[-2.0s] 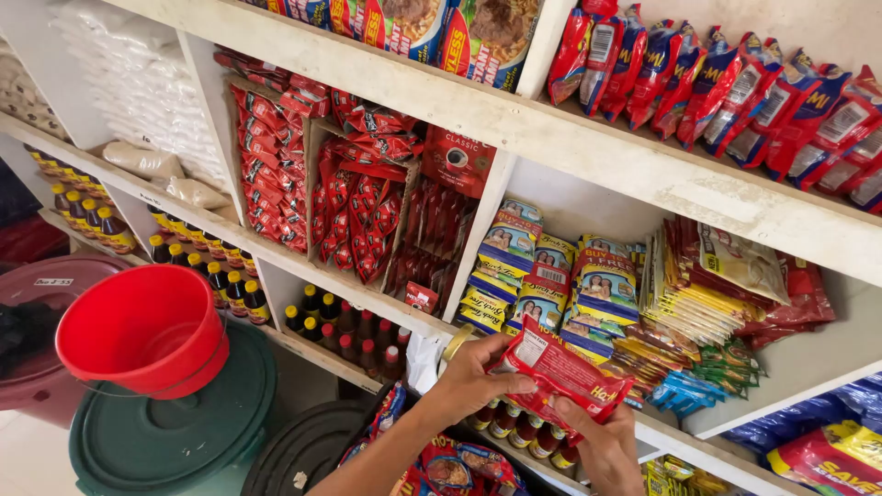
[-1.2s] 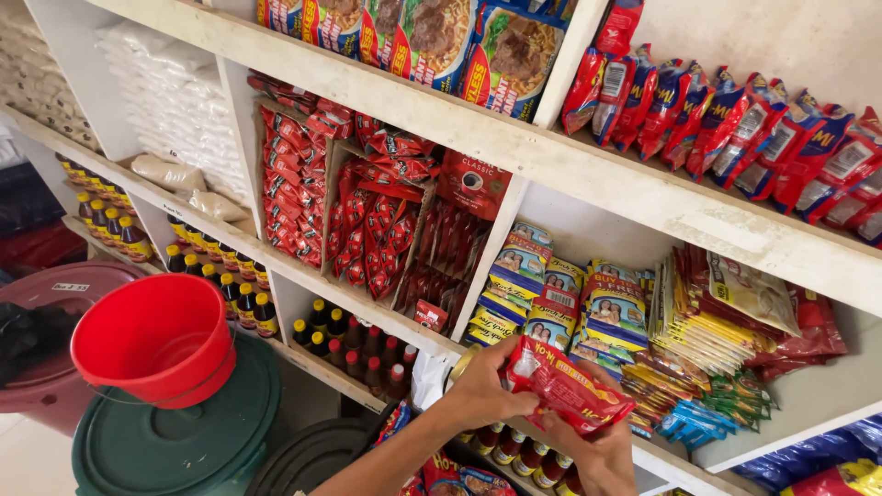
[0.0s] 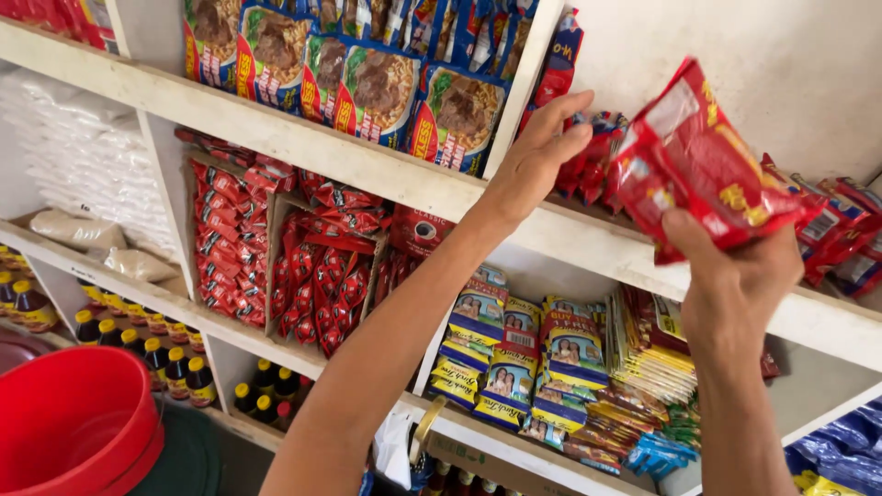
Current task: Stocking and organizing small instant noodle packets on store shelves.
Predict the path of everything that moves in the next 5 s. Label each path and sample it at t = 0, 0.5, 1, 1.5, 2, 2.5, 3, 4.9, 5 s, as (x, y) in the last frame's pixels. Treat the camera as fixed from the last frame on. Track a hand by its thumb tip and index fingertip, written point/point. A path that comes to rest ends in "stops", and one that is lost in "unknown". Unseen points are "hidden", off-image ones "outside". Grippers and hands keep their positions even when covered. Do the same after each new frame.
red Ho-Mi noodle packet: (700, 168) (627, 67) (593, 67) (586, 69) (587, 73) (590, 74) (585, 73) hidden hidden
left hand: (585, 129)/(593, 94) (577, 94)/(568, 90) (566, 89)/(573, 86) (570, 96)/(580, 93) (570, 94)/(577, 92) (565, 92)/(576, 86) (564, 93)/(568, 88) (563, 339)/(567, 286) (513, 406)/(519, 356)
right hand: (672, 212)/(718, 174) (607, 92)/(651, 81) (579, 103)/(599, 75) (586, 97)/(601, 72) (599, 67)/(587, 62) (622, 50)/(590, 68) (613, 41)/(586, 86) unknown

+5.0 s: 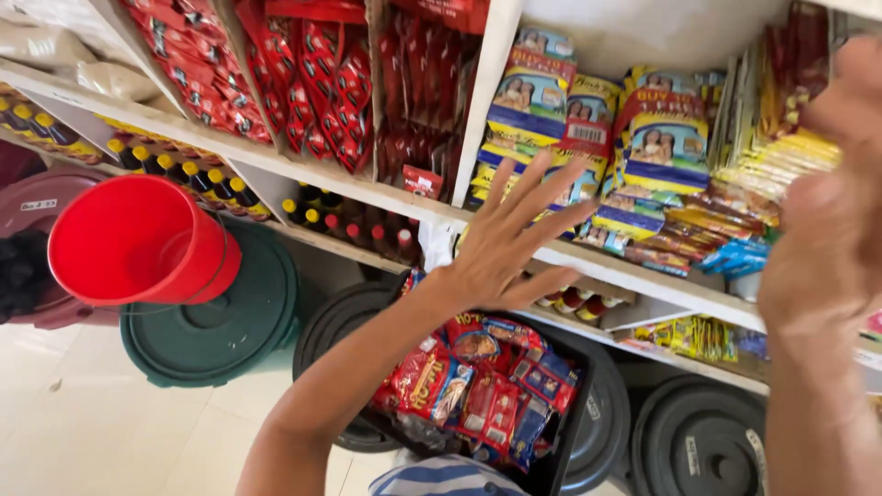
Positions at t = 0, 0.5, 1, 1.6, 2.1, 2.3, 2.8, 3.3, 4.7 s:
red and blue Ho-Mi noodle packet: (546, 379) (546, 379) (546, 379) (537, 366) (528, 383) (532, 380) (534, 382) (534, 393) (537, 374)
left hand: (575, 269)/(589, 201) (450, 384)/(441, 348) (486, 420)/(484, 378) (484, 422)/(483, 382) (493, 384)/(473, 348) (492, 356)/(488, 336) (517, 374)/(510, 346) (524, 391)/(516, 348) (484, 344)/(487, 339)
right hand: (788, 193)/(799, 139) (578, 338)/(571, 336) (533, 402)/(559, 367) (528, 405)/(549, 361) (516, 416)/(526, 380) (538, 401)/(523, 375) (556, 355)/(554, 341) (538, 349)/(540, 338) (543, 382)/(545, 377)

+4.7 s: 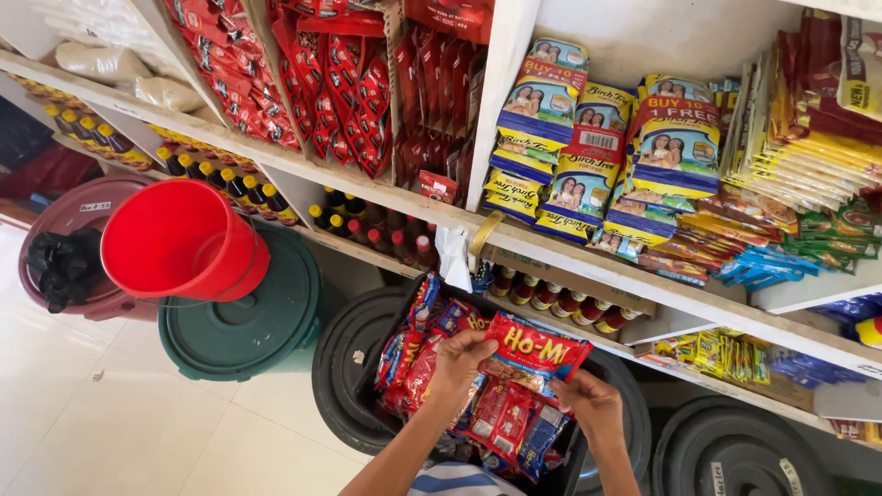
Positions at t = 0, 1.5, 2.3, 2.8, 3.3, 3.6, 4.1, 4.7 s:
red and blue Ho-Mi noodle packet: (533, 354) (547, 350) (544, 339) (548, 322) (571, 289) (587, 280) outside outside
left hand: (494, 343)/(497, 339) (528, 360)/(526, 336) (536, 350)/(527, 324) (537, 331)/(533, 302) (564, 345)/(574, 323) (591, 384)/(606, 322) (804, 301)/(863, 95) outside
right hand: (555, 385)/(557, 380) (591, 364)/(590, 356) (553, 363)/(574, 334) (549, 352)/(587, 328) (532, 356)/(586, 298) (544, 331)/(609, 267) (855, 138)/outside outside

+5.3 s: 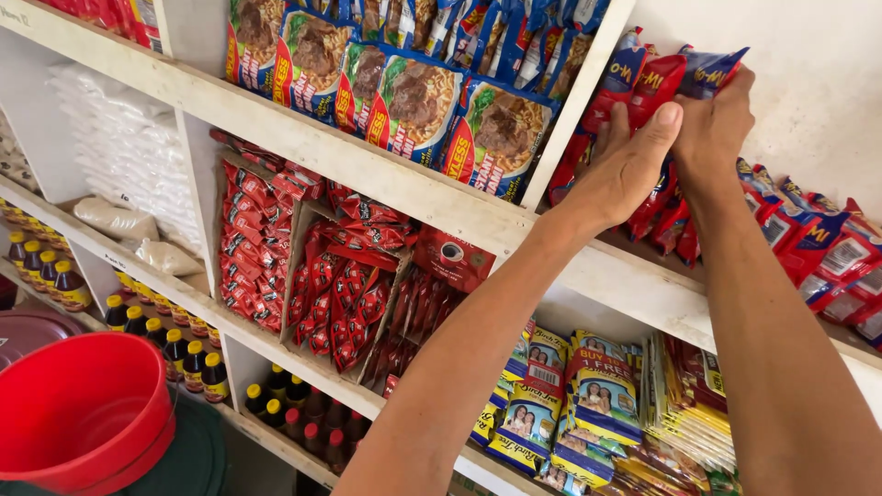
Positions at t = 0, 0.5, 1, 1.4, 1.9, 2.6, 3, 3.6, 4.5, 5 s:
red and blue Ho-Mi noodle packet: (706, 83) (691, 94) (693, 96) (690, 92) (689, 90) (695, 105) (695, 105) hidden hidden hidden
left hand: (665, 113)/(665, 95) (664, 117)/(662, 97) (664, 113)/(663, 96) (664, 110)/(663, 97) (666, 115)/(664, 97) (668, 116)/(656, 97) (667, 128)/(643, 99) outside/(524, 442) outside outside
right hand: (686, 94)/(714, 76) (676, 134)/(682, 99) (680, 140)/(687, 100) (684, 157)/(711, 71) (662, 154)/(693, 73) (685, 139)/(723, 92) (714, 187)/(783, 124) (639, 481)/(639, 495) outside outside

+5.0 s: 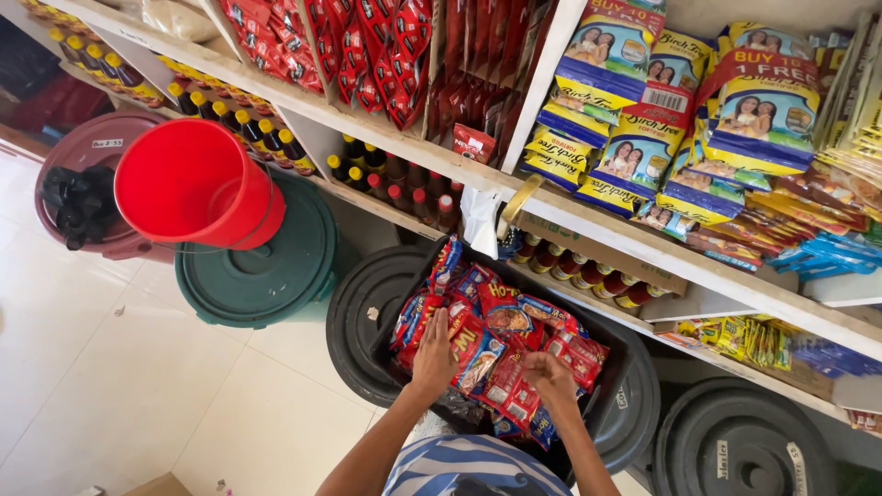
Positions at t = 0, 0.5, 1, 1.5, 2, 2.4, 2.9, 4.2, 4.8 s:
red Ho-Mi noodle packet: (467, 351) (486, 335) (512, 364) (521, 369) (513, 382) (521, 348) (534, 358) (596, 322) (651, 295)
left hand: (449, 348)/(441, 308) (481, 347)/(478, 314) (506, 371)/(515, 335) (499, 347)/(521, 341) (503, 351)/(539, 359) (499, 318)/(539, 324) (523, 327)/(548, 336) (529, 285)/(536, 270) (557, 247)/(554, 242)
right hand: (534, 378)/(526, 359) (531, 332)/(511, 322) (526, 322)/(525, 319) (546, 318)/(542, 316) (546, 316)/(543, 317) (573, 306)/(566, 305) (561, 304)/(560, 299) (605, 346)/(606, 317) (657, 310)/(651, 274)

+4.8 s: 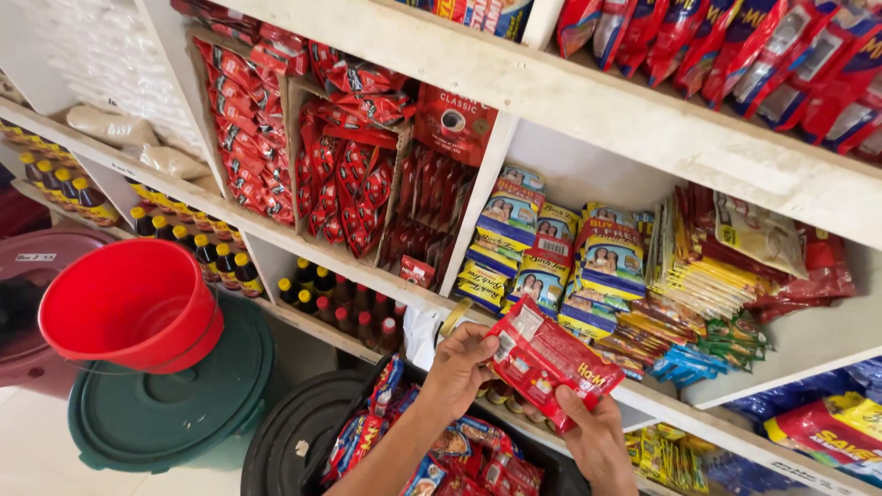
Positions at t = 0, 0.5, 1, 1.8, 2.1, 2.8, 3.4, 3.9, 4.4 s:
red Ho-Mi noodle packet: (551, 364) (666, 256) (825, 126) (742, 186) (717, 213) (714, 248) (769, 200) outside outside
left hand: (491, 340)/(489, 337) (579, 220)/(579, 209) (729, 78)/(735, 35) (706, 90)/(706, 85) (663, 118)/(672, 120) (633, 184)/(626, 180) (636, 183)/(638, 173) (658, 24)/outside (685, 53)/outside
right hand: (563, 389)/(559, 364) (665, 317)/(685, 285) (794, 203)/(863, 156) (867, 201)/(846, 171) (838, 244)/(809, 229) (735, 284)/(754, 248) (789, 249)/(810, 201) outside outside

